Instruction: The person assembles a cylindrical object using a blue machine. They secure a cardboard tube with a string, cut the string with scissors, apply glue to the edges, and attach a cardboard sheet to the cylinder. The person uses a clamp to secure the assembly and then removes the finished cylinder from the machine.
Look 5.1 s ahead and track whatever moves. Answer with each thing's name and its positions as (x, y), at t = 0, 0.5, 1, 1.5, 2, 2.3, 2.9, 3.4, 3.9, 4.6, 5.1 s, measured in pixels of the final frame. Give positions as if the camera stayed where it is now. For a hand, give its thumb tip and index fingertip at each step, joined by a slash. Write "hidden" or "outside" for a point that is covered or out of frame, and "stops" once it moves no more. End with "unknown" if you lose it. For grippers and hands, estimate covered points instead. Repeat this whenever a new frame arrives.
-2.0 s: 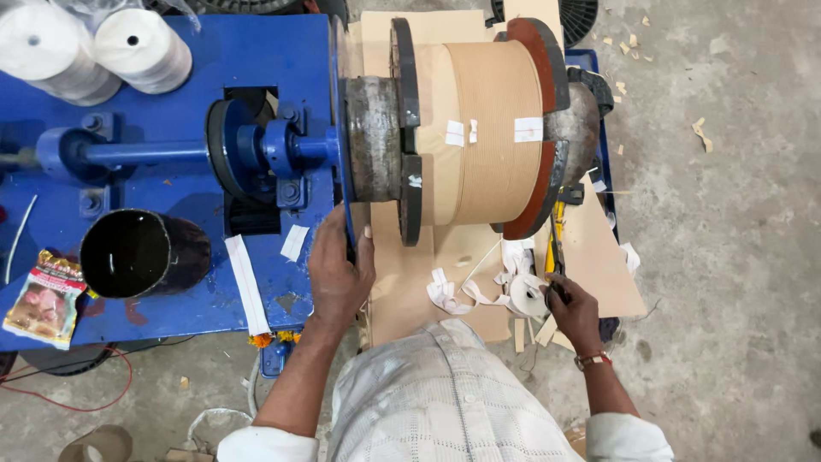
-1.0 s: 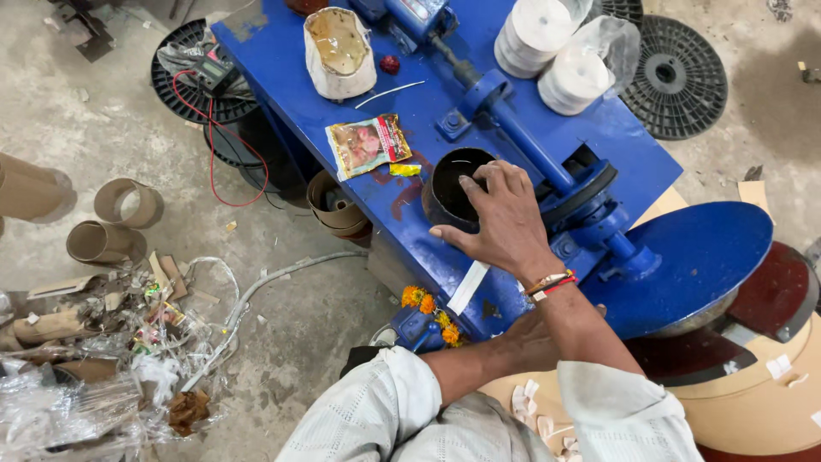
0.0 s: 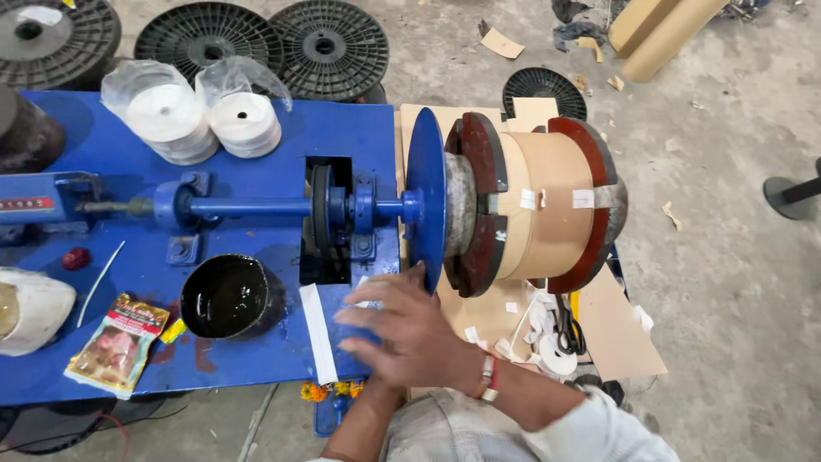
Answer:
red slotted flange plate: (595, 203) (595, 203) (595, 203) (595, 203) (595, 203) (595, 203) (595, 203) (595, 203) (595, 203) (595, 203) (581, 249)
left hand: (436, 298)/(429, 265) (429, 294)/(419, 266) (429, 293)/(419, 265) (430, 296)/(420, 267) (429, 295)/(420, 266) (428, 291)/(419, 264) (427, 291)/(417, 264) (427, 292)/(418, 266) (429, 291)/(420, 265) (432, 284)/(417, 266) (443, 282)/(420, 263)
right hand: (355, 344)/(353, 319) (534, 207)/(548, 198) (539, 214)/(559, 202) (531, 228)/(548, 193) (513, 231)/(526, 193) (516, 229)/(524, 197) (535, 197)/(541, 198) (536, 193)/(560, 187) (566, 191)/(572, 180) (302, 320)/(299, 275) (231, 354)/(227, 300)

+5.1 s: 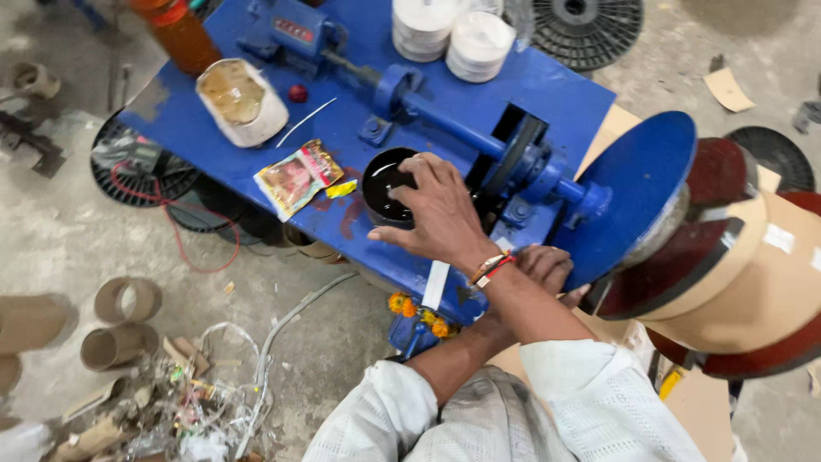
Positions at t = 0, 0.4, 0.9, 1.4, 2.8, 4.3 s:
red slotted flange plate: (776, 352) outside outside outside outside outside
blue machine handwheel disc: (618, 200) (594, 208) (598, 206) (599, 207) (605, 211) (609, 208)
red slotted flange plate: (693, 231) (662, 241) (675, 241) (670, 239) (672, 239) (677, 241)
left hand: (574, 293)/(562, 263) (546, 292)/(548, 267) (552, 290)/(553, 259) (560, 292)/(557, 261) (563, 290)/(563, 264) (556, 293)/(554, 264)
right hand: (374, 242)/(393, 197) (391, 244)/(400, 224) (538, 327)/(570, 312) (675, 326)/(712, 327) (702, 316)/(763, 300) (381, 252)/(400, 222)

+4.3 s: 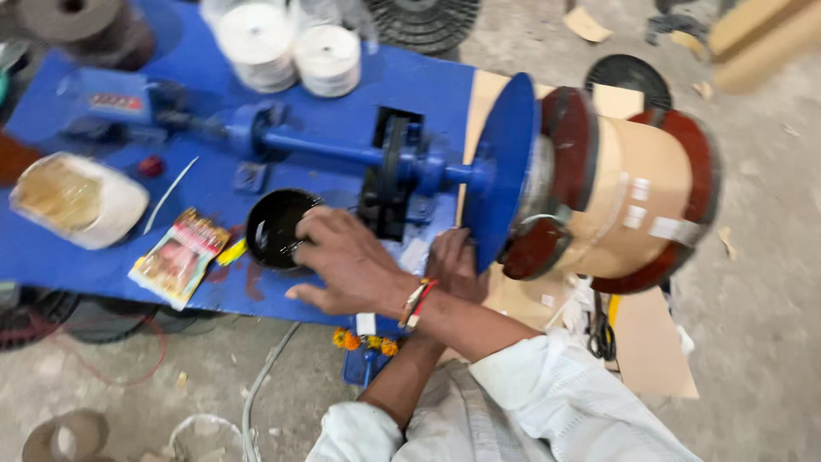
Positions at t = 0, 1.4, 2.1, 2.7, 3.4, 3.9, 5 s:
red slotted flange plate: (694, 205) (701, 202) (701, 202) (684, 184) (662, 178) (659, 174) (658, 167)
blue machine handwheel disc: (500, 173) (490, 179) (491, 179) (517, 147) (488, 164) (484, 166) (536, 153)
left hand: (484, 267)/(472, 241) (483, 262)/(473, 246) (485, 262)/(478, 246) (522, 213)/(537, 187) (499, 223)/(488, 221) (504, 190)/(500, 185) (520, 173)/(513, 167)
right hand: (294, 298)/(303, 261) (608, 245)/(639, 214) (601, 253)/(642, 220) (616, 248)/(632, 231) (617, 226)/(632, 210) (616, 226)/(631, 211) (618, 233)/(637, 225)

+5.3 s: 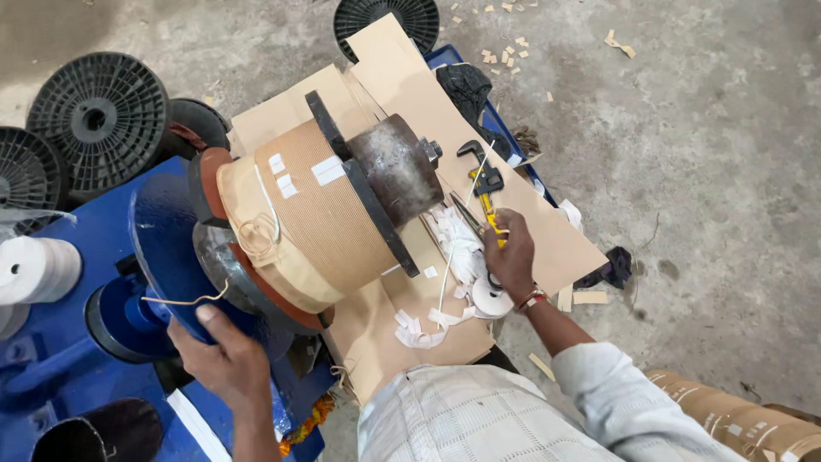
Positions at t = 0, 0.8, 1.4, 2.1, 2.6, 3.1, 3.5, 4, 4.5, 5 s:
yellow-handled pipe wrench: (486, 195) (496, 186) (537, 198) (434, 237) (434, 238) (442, 241) (507, 218) (448, 196) (437, 191) (441, 188)
blue machine handwheel disc: (180, 263) (180, 270) (189, 277) (189, 277) (189, 277) (189, 277) (189, 277) (185, 261) (194, 284) (191, 272)
left hand: (193, 314)/(177, 306) (204, 306)/(186, 309) (409, 321)/(373, 293) (488, 251)/(459, 231) (483, 244)/(455, 233) (497, 246)/(457, 217) (382, 318)/(331, 292) (180, 277)/(176, 304) (147, 201)/(132, 227) (160, 240)/(163, 279)
right hand: (482, 220)/(494, 206) (494, 206)/(507, 197) (533, 236)/(546, 225) (452, 294)/(457, 279) (456, 291)/(462, 272) (464, 295)/(472, 274) (491, 282)/(503, 263) (449, 229)/(463, 243) (437, 225)/(448, 238) (449, 209)/(444, 229)

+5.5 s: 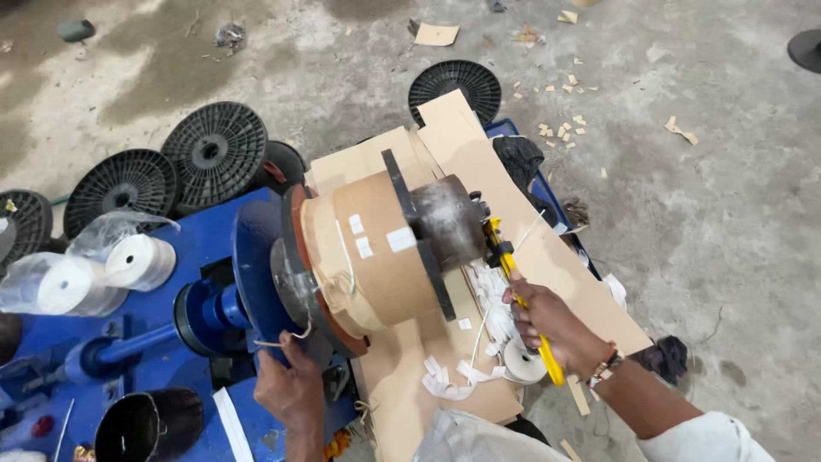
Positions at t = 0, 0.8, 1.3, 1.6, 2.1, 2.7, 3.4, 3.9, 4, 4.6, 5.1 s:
yellow-handled pipe wrench: (507, 263) (555, 284) (547, 298) stops
metal nut: (480, 209) (476, 222) (481, 223) (497, 203) (512, 193) (502, 197) (500, 198) (505, 198) (499, 194) hidden hidden
left hand: (287, 329)/(282, 338) (309, 370)/(293, 366) (313, 367)/(306, 365) (321, 359)/(306, 358) (329, 351)/(317, 351) (321, 352)/(305, 351) (320, 356)/(304, 357) (320, 356)/(306, 355) (319, 355)/(304, 356) (317, 357)/(305, 363) (409, 392)/(402, 395)
right hand: (515, 267)/(510, 297) (547, 292)/(558, 273) (480, 210)/(471, 215) (496, 175)/(486, 189) (502, 173)/(490, 205) (494, 171)/(477, 191) (490, 171)/(472, 199) (500, 166)/(475, 188) (487, 164)/(464, 191) (436, 316)/(434, 301) (491, 243)/(474, 227)

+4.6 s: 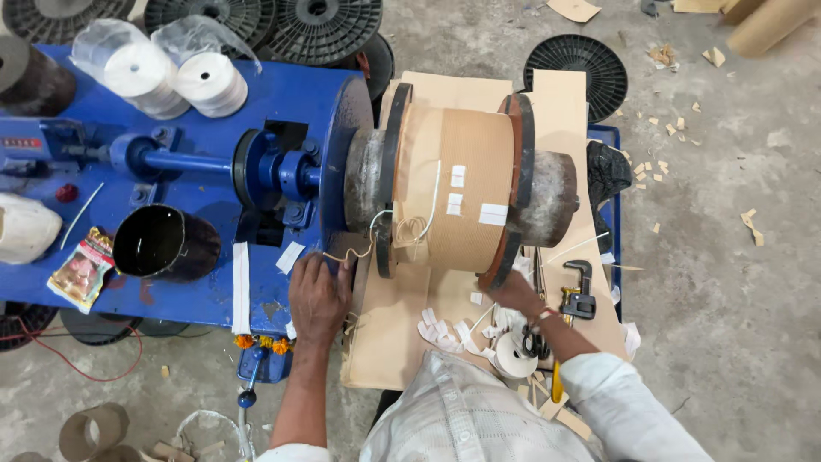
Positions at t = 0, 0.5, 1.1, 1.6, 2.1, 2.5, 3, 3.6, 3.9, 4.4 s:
metal nut: hidden hidden hidden hidden hidden (551, 365) (639, 400) (572, 234) (566, 212) (577, 204)
steel spacer cylinder: (548, 199) (552, 196) (658, 194) (623, 180) (649, 179) (649, 179) hidden hidden hidden hidden
red slotted flange plate: (516, 193) (516, 193) (508, 193) (517, 195) (562, 194) (613, 206) (605, 240) (554, 213) stops
left hand: (343, 261)/(329, 261) (413, 335)/(405, 335) (490, 302)/(475, 284) (519, 295)/(491, 262) (567, 234)/(547, 230) (625, 208)/(594, 216) (566, 242)/(563, 245) (513, 236)/(501, 234) (485, 303)/(479, 291) (388, 274)/(361, 254)
right hand: (461, 280)/(465, 266) (560, 241)/(543, 217) (632, 225)/(625, 196) (511, 234)/(545, 204) (460, 312)/(455, 289) (546, 366)/(557, 340) (632, 394)/(656, 384) (576, 245)/(577, 223) (578, 204)/(565, 209) (584, 223)/(582, 193)

